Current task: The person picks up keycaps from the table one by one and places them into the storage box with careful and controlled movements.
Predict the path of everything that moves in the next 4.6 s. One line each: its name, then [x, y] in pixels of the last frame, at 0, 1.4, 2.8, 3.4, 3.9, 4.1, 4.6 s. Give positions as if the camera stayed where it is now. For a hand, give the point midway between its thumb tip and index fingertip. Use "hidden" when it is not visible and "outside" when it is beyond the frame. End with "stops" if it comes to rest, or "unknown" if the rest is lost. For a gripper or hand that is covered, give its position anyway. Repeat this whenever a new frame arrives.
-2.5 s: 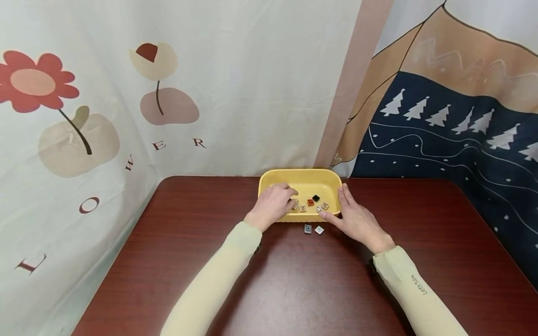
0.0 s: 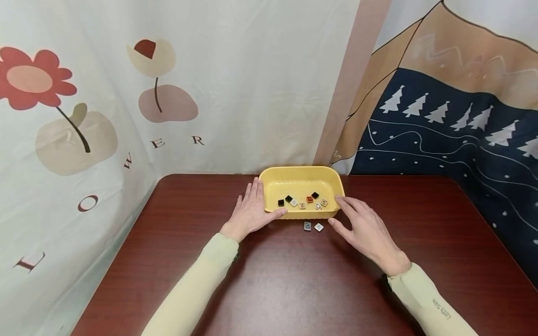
white keycap: [319, 227] hidden hidden [323, 204] [314, 198] [312, 200] [311, 201]
right hand: [326, 210] [308, 235] [318, 230] [317, 208] [309, 200] [305, 200] [304, 200]

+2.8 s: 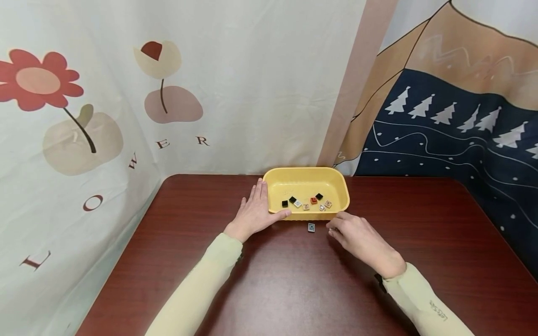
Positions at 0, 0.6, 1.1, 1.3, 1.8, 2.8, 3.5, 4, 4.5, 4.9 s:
white keycap: hidden [327, 205] [318, 199] [316, 201] [315, 203] [315, 208] stops
right hand: [322, 232] [321, 210] [313, 201] [309, 201] [308, 202] [309, 210] [301, 237] [303, 241] [302, 241] [306, 244]

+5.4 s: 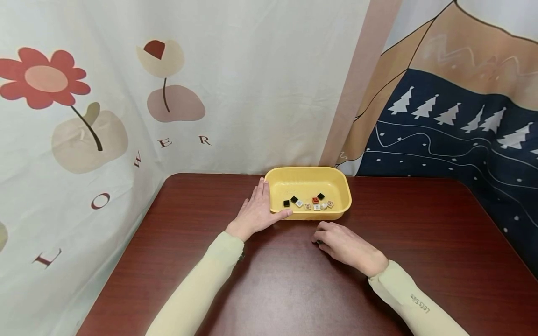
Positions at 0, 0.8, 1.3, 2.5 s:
gray and black keycap: [318, 243] [319, 231] [317, 213] [325, 195]
right hand: [311, 247] [307, 234] [306, 216] [314, 196]

